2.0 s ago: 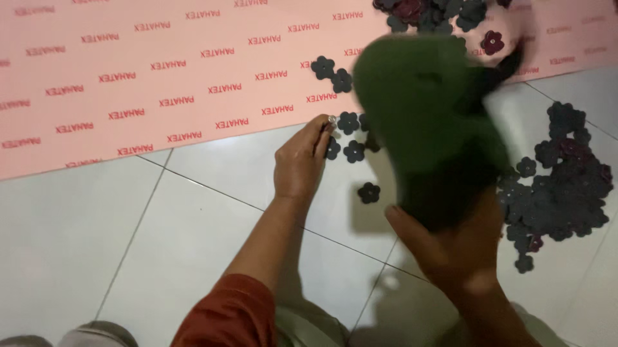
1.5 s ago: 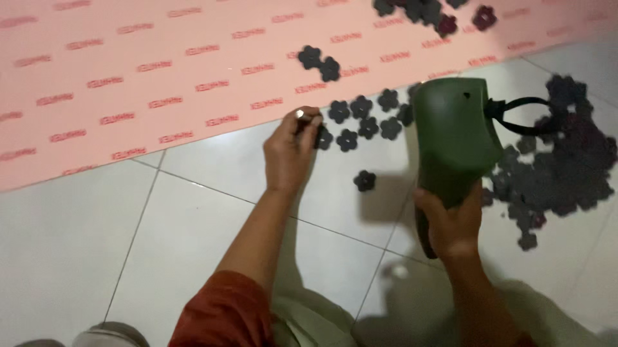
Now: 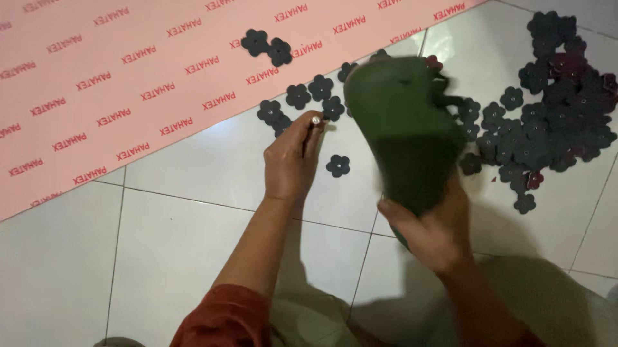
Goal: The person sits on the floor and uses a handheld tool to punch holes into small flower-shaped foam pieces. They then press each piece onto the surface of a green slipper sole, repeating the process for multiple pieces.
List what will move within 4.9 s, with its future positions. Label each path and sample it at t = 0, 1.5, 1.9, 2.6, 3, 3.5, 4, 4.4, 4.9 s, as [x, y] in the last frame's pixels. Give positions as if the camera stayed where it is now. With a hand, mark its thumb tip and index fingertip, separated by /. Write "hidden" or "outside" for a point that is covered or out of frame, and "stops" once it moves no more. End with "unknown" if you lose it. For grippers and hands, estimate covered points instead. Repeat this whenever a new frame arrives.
green shoe last with black loop: [406, 135] [421, 115] [429, 113] [430, 110] [421, 117] [345, 117] [354, 100] [463, 102] [454, 101]
metal punch rod: [315, 125] [272, 87] [267, 87] [277, 86] [295, 88] [308, 123] [310, 114] [328, 101] [314, 101]
black flower piece: [297, 95] [301, 94] [301, 94] [303, 93] hidden hidden hidden [307, 107] [307, 107]
left hand: [322, 126]/[318, 117] [293, 89]/[290, 80] [291, 90]/[287, 82] [296, 88]/[293, 82] [305, 92]/[299, 83] [317, 112]/[316, 99] [317, 107]/[311, 96] [345, 110]/[343, 103] [336, 109]/[331, 103]
right hand: [386, 208]/[405, 176] [407, 162]/[452, 119] [408, 162]/[454, 119] [408, 162]/[456, 119] [407, 169]/[441, 129] [365, 182]/[389, 114] [369, 171]/[386, 113] [435, 143]/[460, 117] [433, 146]/[459, 117]

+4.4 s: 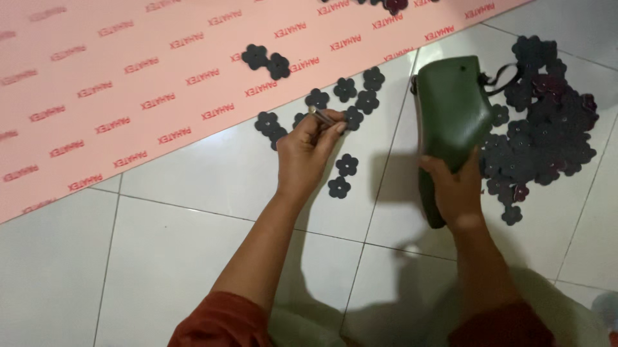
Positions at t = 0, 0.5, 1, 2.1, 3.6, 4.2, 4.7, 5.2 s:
green shoe last with black loop: [452, 120] [443, 119] [440, 121] [386, 130] [447, 130] [447, 130] [424, 131] [371, 106]
metal punch rod: [323, 117] [309, 117] [312, 117] [338, 129] [283, 96] [290, 92] [315, 97] [319, 107]
left hand: [339, 126]/[337, 119] [330, 125]/[326, 118] [331, 125]/[328, 119] [344, 130]/[340, 120] [308, 97]/[306, 95] [312, 96]/[309, 93] [323, 103]/[317, 92] [325, 102]/[320, 87]
right hand: [425, 158]/[449, 134] [423, 162]/[448, 134] [420, 165]/[450, 135] [376, 196]/[412, 136] [454, 155]/[424, 155] [452, 157]/[424, 156] [414, 180]/[428, 155] [378, 178]/[398, 122]

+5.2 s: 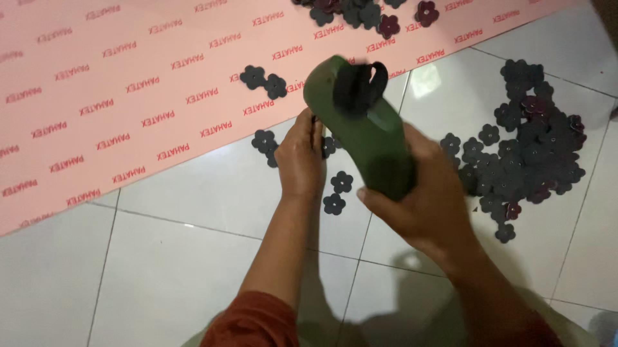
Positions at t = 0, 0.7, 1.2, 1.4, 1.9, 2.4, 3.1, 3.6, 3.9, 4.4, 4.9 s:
green shoe last with black loop: [363, 127] [445, 138] [443, 134] [436, 133] [434, 133] [434, 134] [431, 134] [517, 145] [406, 129] [439, 153] [434, 147]
metal punch rod: [314, 125] [303, 118] [319, 124] [322, 123] [325, 126] [327, 127] [335, 128] [351, 133] [353, 133] [340, 127] [398, 157]
black flower piece: [345, 140] [345, 140] [345, 140] [345, 140] [348, 142] [348, 143] [348, 143] hidden hidden hidden [397, 184]
left hand: [319, 121]/[315, 106] [325, 124]/[323, 114] [339, 134]/[337, 123] [341, 135]/[337, 126] [344, 136]/[339, 127] [346, 137]/[343, 127] [349, 140]/[344, 132] [355, 140]/[350, 126] [354, 140]/[349, 130] [349, 137]/[345, 130] [401, 169]/[403, 156]
right hand: [370, 198]/[389, 143] [427, 172]/[429, 165] [436, 165]/[421, 171] [426, 169]/[427, 161] [425, 171]/[429, 157] [425, 170]/[428, 158] [420, 173]/[428, 159] [406, 210]/[434, 159] [399, 208]/[435, 144] [425, 207]/[445, 167] [420, 191]/[461, 154]

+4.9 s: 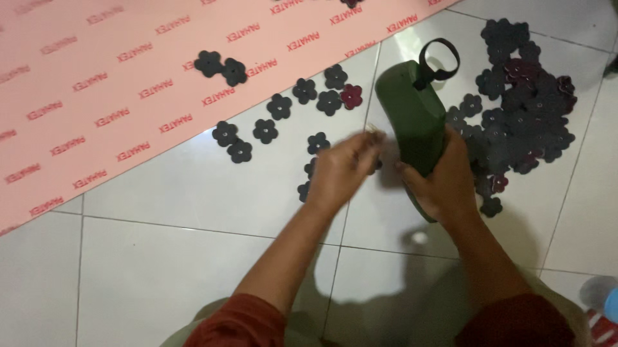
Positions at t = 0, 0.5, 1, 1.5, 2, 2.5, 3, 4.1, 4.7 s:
green shoe last with black loop: [413, 121] [410, 122] [410, 122] [409, 122] [507, 113] [365, 118] [414, 111] stops
metal punch rod: [373, 135] [300, 88] [303, 87] [316, 88] [339, 95] [325, 124] [397, 153] [278, 82] [325, 95]
black flower piece: [329, 102] [329, 102] [334, 104] [335, 104] [353, 131] [370, 156] [387, 182] stops
black flower piece: [304, 91] [304, 91] [304, 91] [304, 91] [304, 91] [304, 91] [304, 91] [309, 91] [330, 110]
left hand: [377, 148]/[378, 134] [324, 99]/[319, 87] [326, 96]/[319, 85] [333, 97]/[326, 87] [339, 98]/[334, 88] [333, 106]/[330, 99] [394, 157]/[392, 144] [299, 85]/[293, 75] [327, 99]/[315, 87]
right hand: [401, 169]/[442, 127] [397, 172]/[442, 128] [395, 173]/[441, 129] [397, 169]/[436, 128] [390, 191]/[409, 148] [373, 181]/[405, 124] [406, 158]/[433, 116] [410, 157]/[439, 115] [404, 154]/[427, 115]

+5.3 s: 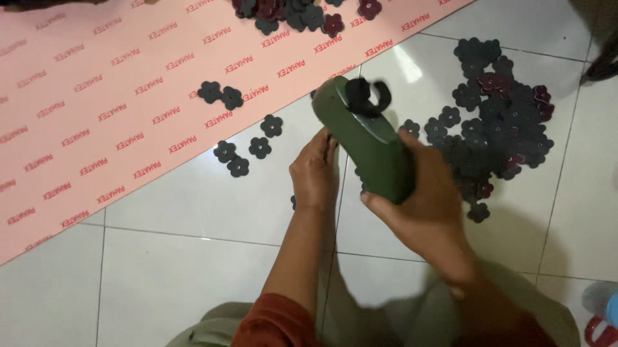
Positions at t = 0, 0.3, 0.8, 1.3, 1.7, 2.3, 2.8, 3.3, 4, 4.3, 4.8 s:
green shoe last with black loop: [367, 140] [356, 140] [414, 129] [429, 125] [427, 126] [425, 126] [423, 125] [459, 88] [380, 103] [433, 102] [427, 100]
metal punch rod: [329, 138] [326, 152] [271, 100] [291, 90] [295, 91] [299, 92] [308, 89] [322, 95] [319, 92] [279, 91] [338, 93]
left hand: [333, 142]/[331, 128] [334, 142]/[330, 133] [300, 103]/[293, 96] [314, 92]/[307, 82] [314, 94]/[309, 85] [317, 96]/[312, 88] [322, 97]/[317, 89] [328, 97]/[319, 88] [325, 97]/[317, 88] [301, 90]/[302, 83] [331, 107]/[331, 98]
right hand: [370, 197]/[407, 137] [364, 199]/[391, 144] [410, 162]/[415, 142] [436, 147]/[413, 151] [434, 148]/[412, 150] [432, 148]/[411, 151] [426, 152]/[414, 150] [381, 181]/[398, 138] [380, 164]/[409, 117] [422, 140]/[439, 111] [415, 147]/[454, 103]

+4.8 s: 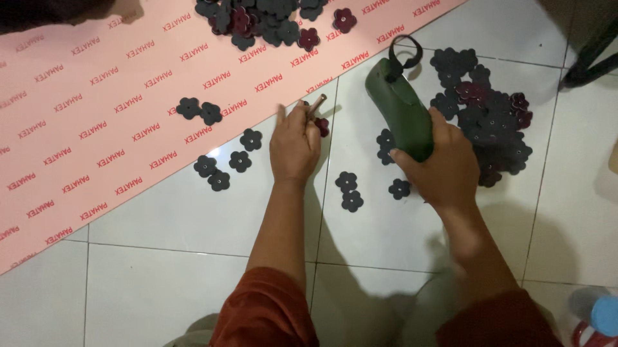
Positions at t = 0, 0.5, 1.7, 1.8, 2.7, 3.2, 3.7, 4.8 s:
metal punch rod: [316, 105] [260, 186] [172, 232] [173, 231] [175, 232] [172, 231] [163, 232] [168, 231]
black flower piece with maroon face: [287, 210] [287, 210] [234, 203] [217, 217] stops
black flower piece: [305, 108] [340, 155] [340, 155] [340, 155] hidden hidden hidden hidden
black flower piece: hidden hidden hidden hidden hidden [291, 26] [291, 26] [287, 44]
left hand: [308, 119]/[309, 110] [244, 193]/[240, 173] [172, 238]/[165, 242] [173, 236]/[163, 241] [173, 239]/[174, 244] [171, 236]/[170, 241] [159, 235]/[163, 243] [171, 237]/[166, 241]
right hand: [394, 157]/[431, 113] [382, 150]/[396, 122] [241, 200]/[244, 189] [224, 212]/[226, 199] [335, 182]/[338, 158] [356, 197]/[354, 175] [305, 35]/[318, 15] [271, 53]/[273, 42]

